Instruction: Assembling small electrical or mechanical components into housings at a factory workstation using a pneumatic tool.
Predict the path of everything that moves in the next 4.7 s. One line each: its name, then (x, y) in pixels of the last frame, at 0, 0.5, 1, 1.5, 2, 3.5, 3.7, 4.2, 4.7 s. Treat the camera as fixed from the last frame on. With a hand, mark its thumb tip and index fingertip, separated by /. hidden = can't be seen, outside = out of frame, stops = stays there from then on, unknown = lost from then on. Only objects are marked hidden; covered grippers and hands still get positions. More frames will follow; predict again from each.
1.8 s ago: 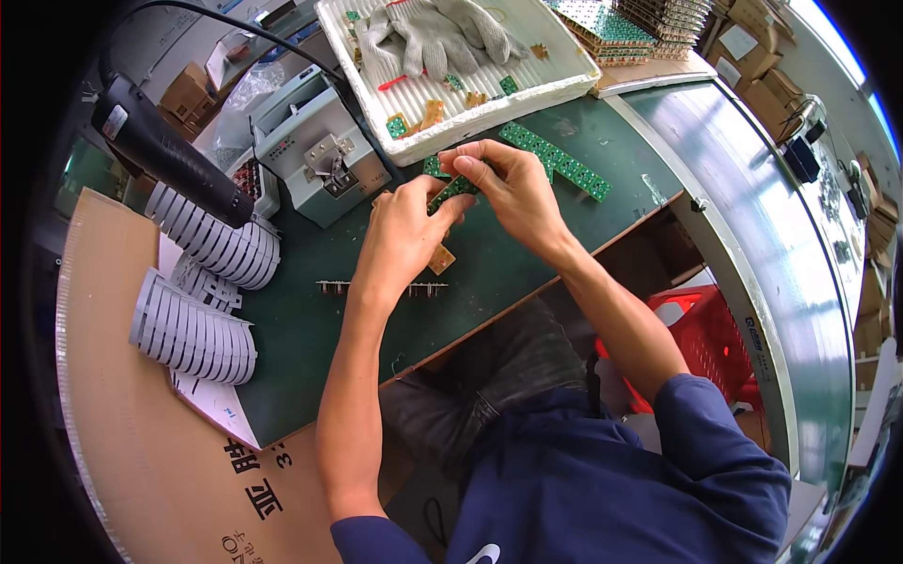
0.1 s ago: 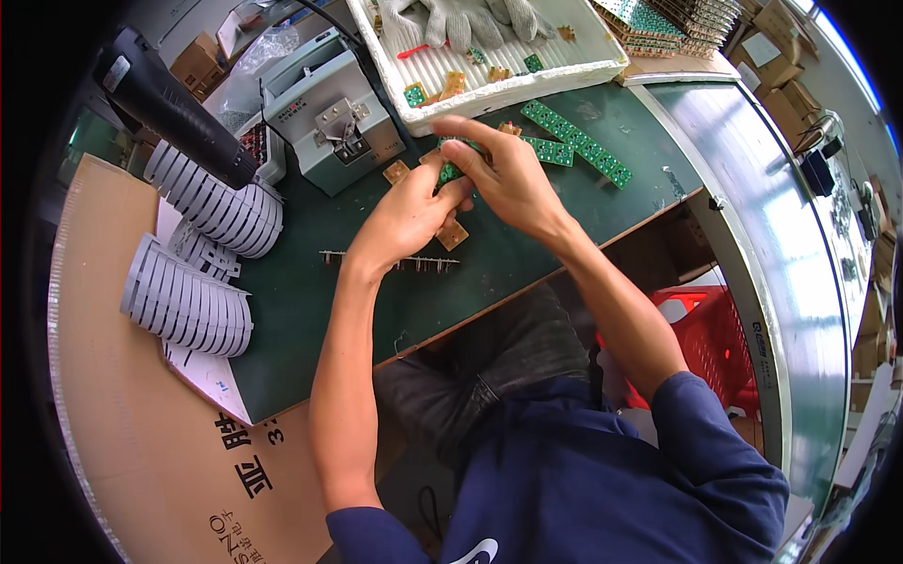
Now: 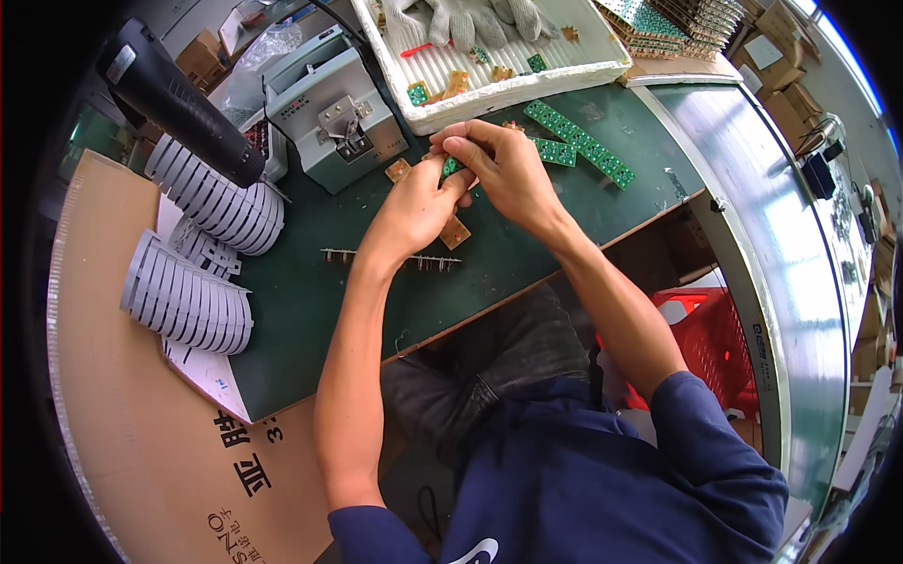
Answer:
green circuit board strip: (451, 165) (432, 172) (433, 154) hidden hidden hidden hidden hidden hidden
green circuit board strip: (536, 148) (536, 148) (536, 148) (536, 148) (586, 116) (494, 144) (493, 136) (482, 142) (479, 146)
left hand: (469, 169)/(467, 184) (459, 175)/(463, 181) (446, 157)/(436, 164) (468, 157)/(446, 130) (543, 149)/(531, 109) (501, 165)/(483, 157) (493, 154)/(472, 163) (487, 159)/(476, 176) (496, 166)/(492, 169)
right hand: (443, 144)/(435, 142) (430, 163)/(421, 145) (431, 135)/(422, 128) (546, 149)/(546, 122) (567, 141)/(558, 101) (475, 135)/(460, 127) (479, 122)/(469, 110) (457, 134)/(452, 124) (452, 140)/(443, 127)

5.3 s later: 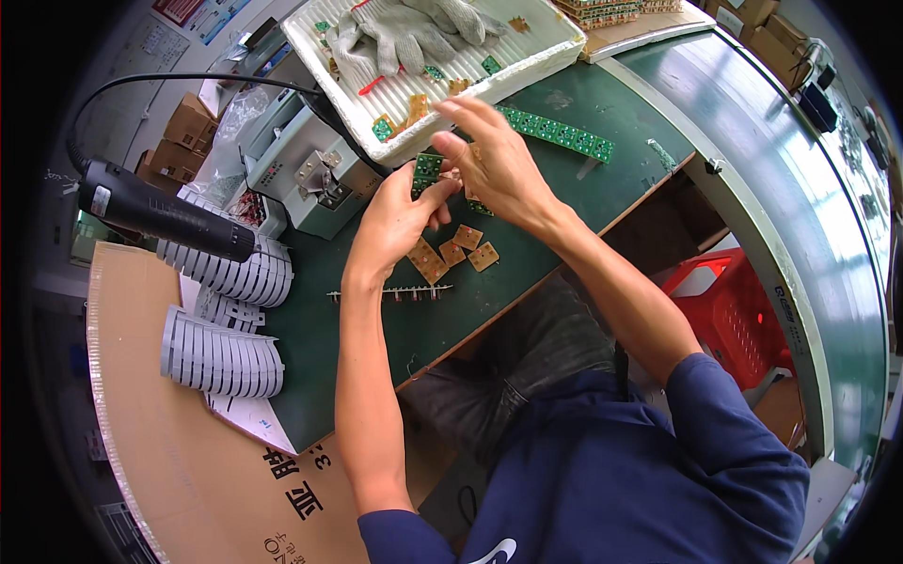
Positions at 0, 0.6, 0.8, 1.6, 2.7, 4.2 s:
green circuit board strip: (426, 172) (431, 165) (444, 145) hidden hidden hidden
green circuit board strip: (556, 133) (556, 133) (556, 133) (521, 145) (450, 175) (445, 179)
left hand: (449, 177)/(450, 185) (445, 166)/(449, 182) (454, 149)/(454, 152) (525, 166)/(509, 109) (477, 174)/(451, 172) (473, 184)/(457, 196)
right hand: (436, 137)/(432, 110) (429, 150)/(421, 138) (443, 126)/(440, 106) (547, 163)/(528, 109) (457, 143)/(451, 124) (447, 147)/(441, 143)

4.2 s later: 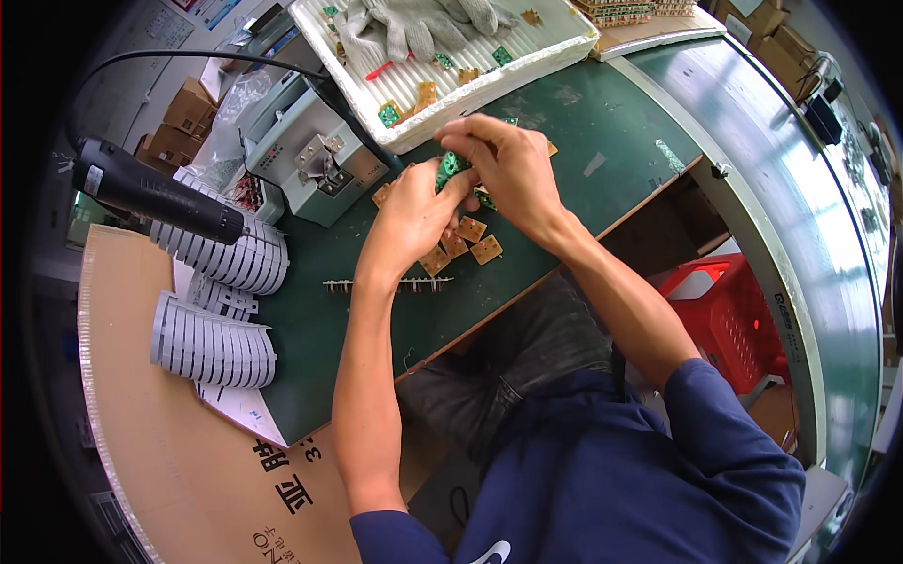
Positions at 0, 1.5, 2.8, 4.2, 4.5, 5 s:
circuit board strip with metal pins: (391, 283) (391, 283) (389, 288) (432, 201) (438, 192) (438, 181)
left hand: (479, 175)/(461, 188) (472, 160)/(475, 150) (405, 304)/(391, 279) (456, 211)/(430, 196) (468, 202)/(439, 185) (459, 201)/(434, 206)
right hand: (453, 136)/(447, 132) (444, 150)/(432, 137) (484, 242)/(467, 232) (442, 164)/(438, 132) (442, 156)/(435, 138) (444, 144)/(433, 130)

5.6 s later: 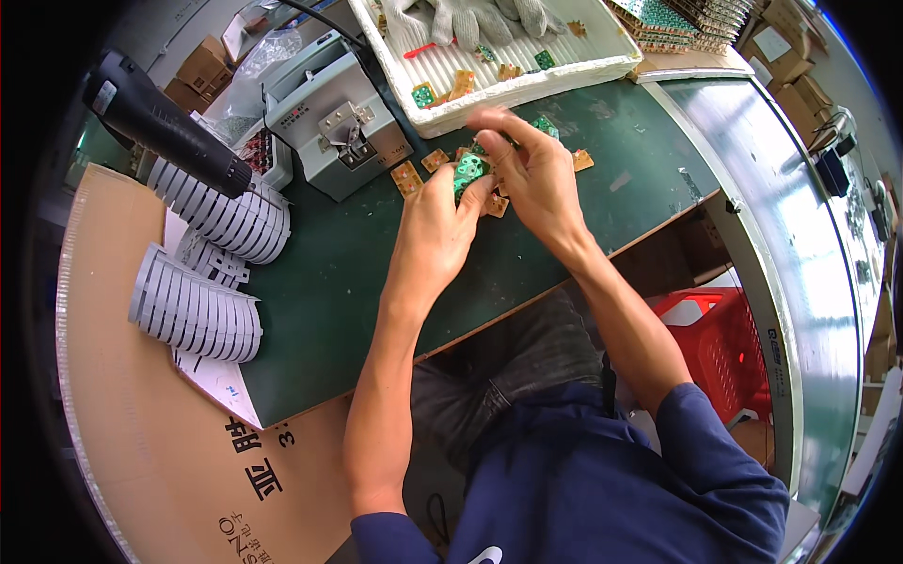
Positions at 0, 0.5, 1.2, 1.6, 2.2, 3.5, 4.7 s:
tan and green circuit board strip: (420, 197) (420, 197) (420, 197) (420, 197) (420, 197) (431, 198) (448, 174)
left hand: (491, 183)/(468, 195) (485, 183)/(470, 186) (492, 189)/(478, 183) (487, 188)/(471, 182) (412, 228)/(441, 188) (463, 201)/(451, 206) (462, 179)/(448, 195)
right hand: (476, 141)/(469, 128) (458, 164)/(447, 148) (464, 166)/(449, 163) (471, 167)/(459, 157) (493, 195)/(480, 174) (454, 154)/(447, 128) (448, 145)/(448, 138)

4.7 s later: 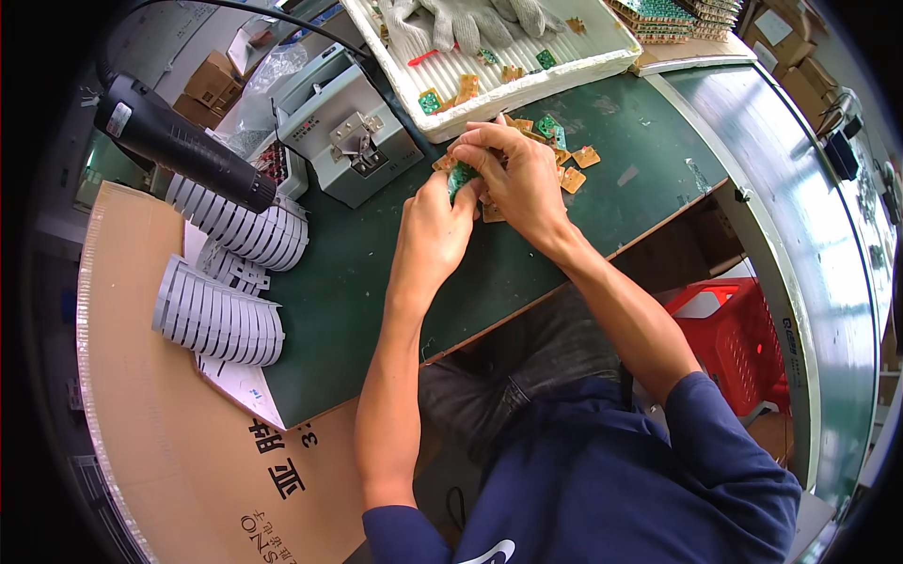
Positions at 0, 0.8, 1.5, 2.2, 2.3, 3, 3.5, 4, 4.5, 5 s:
round gray plastic housing: (167, 292) (167, 292) (167, 292) (167, 292) (167, 292) (213, 332) (375, 298) (334, 314) (322, 327) (329, 324)
small square circuit board: hidden hidden hidden (387, 211) (387, 211) (406, 215) (411, 228) (404, 242) (416, 238) (425, 225)
left hand: (476, 181)/(463, 197) (470, 178)/(465, 183) (473, 181)/(470, 192) (169, 247)/(166, 240) (148, 278)/(145, 274) (252, 348)/(180, 293) (412, 322)/(334, 268) (313, 338)/(327, 270) (268, 351)/(309, 286) (280, 350)/(322, 283)
right hand: (460, 149)/(460, 142) (448, 155)/(443, 139) (451, 161)/(434, 161) (507, 169)/(496, 154) (494, 174)/(487, 161) (418, 217)/(408, 201) (414, 240)/(403, 216) (420, 244)/(404, 221) (433, 240)/(415, 221) (444, 233)/(419, 212)

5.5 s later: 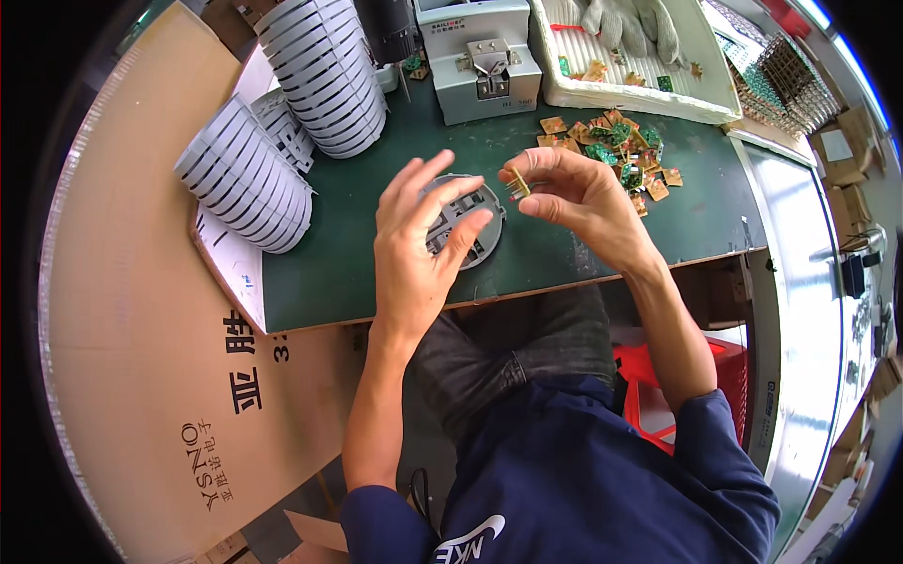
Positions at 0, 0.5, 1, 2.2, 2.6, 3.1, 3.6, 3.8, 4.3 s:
small square circuit board: (518, 185) (503, 205) (503, 205) (447, 190) stops
black power screwdriver: (385, 23) (385, 23) (385, 23) (385, 23) (385, 23) outside outside (488, 12) (477, 20)
left hand: (496, 228)/(475, 184) (487, 219)/(482, 203) (473, 225)/(465, 201) (494, 253)/(433, 197) (499, 250)/(434, 195) (490, 254)/(439, 194) (492, 257)/(444, 193) (489, 259)/(442, 196) (490, 257)/(437, 190)
right hand: (521, 208)/(510, 169) (509, 232)/(494, 195) (506, 228)/(493, 190) (466, 196)/(452, 178) outside outside outside outside outside

